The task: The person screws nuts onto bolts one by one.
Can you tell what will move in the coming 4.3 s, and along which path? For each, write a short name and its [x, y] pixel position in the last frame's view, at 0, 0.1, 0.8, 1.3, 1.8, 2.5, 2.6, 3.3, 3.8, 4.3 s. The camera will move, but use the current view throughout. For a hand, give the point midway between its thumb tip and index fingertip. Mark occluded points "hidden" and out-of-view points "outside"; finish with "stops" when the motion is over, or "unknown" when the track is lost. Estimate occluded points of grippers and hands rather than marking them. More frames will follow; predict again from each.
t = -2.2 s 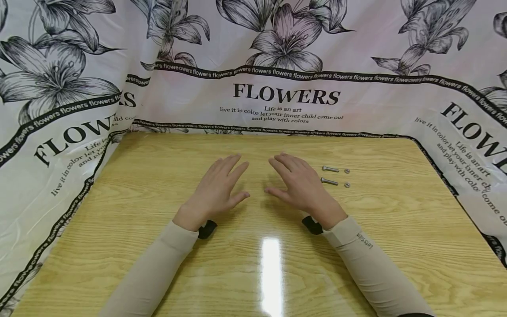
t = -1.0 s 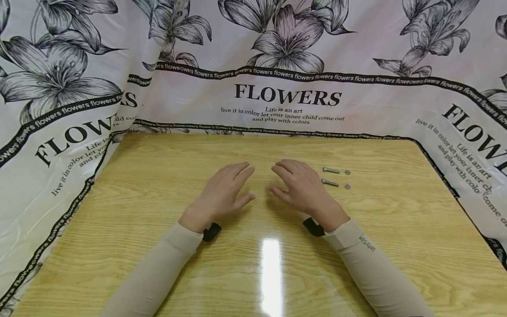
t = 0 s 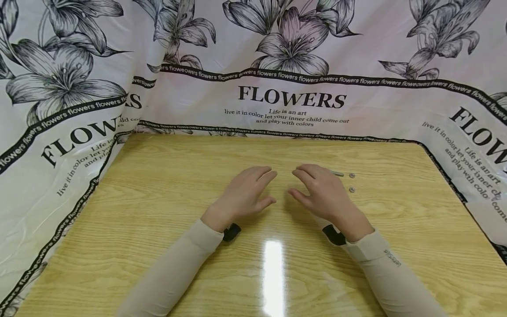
left hand: [280, 185] [282, 186] [293, 187] [302, 188] [309, 188] [321, 186] [323, 186] [330, 185] stops
right hand: [295, 182] [296, 182] [311, 184] [320, 184] [330, 183] [345, 182] [347, 182] [350, 184] stops

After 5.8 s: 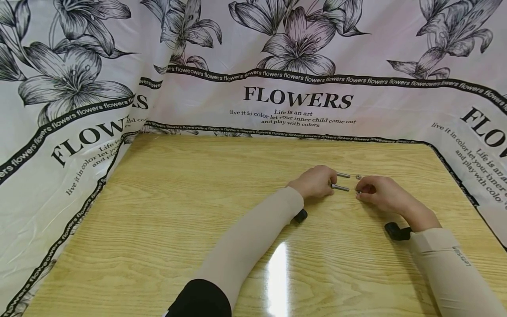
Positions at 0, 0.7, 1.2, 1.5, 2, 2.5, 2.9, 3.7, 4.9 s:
silver metal bolt: [340, 188] [340, 190] [340, 192] [338, 192] [335, 190] [333, 191] [323, 189] [309, 188] [289, 181]
small silver hex nut: [358, 192] [357, 193] [357, 194] [358, 193] [357, 191] [351, 190] [345, 190] [334, 188] [312, 181]
left hand: [337, 189] [335, 191] [335, 192] [334, 190] [331, 189] [329, 190] [320, 189] [306, 188] [287, 182]
right hand: [358, 193] [358, 194] [359, 193] [361, 192] [358, 190] [353, 190] [346, 188] [337, 187] [315, 182]

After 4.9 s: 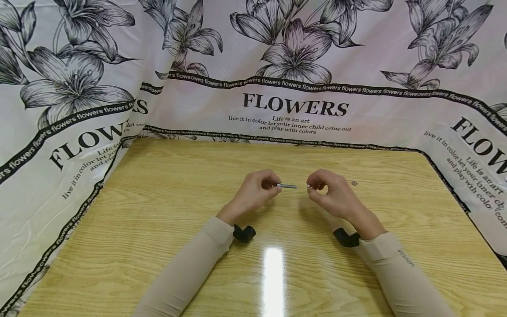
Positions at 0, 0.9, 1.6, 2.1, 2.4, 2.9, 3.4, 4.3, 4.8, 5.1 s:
silver metal bolt: [287, 186] [282, 186] [281, 184] [277, 183] stops
small silver hex nut: [309, 187] [298, 186] [292, 186] [287, 184] stops
left hand: [285, 187] [280, 186] [278, 185] [275, 184] stops
right hand: [312, 187] [301, 185] [295, 185] [290, 185] stops

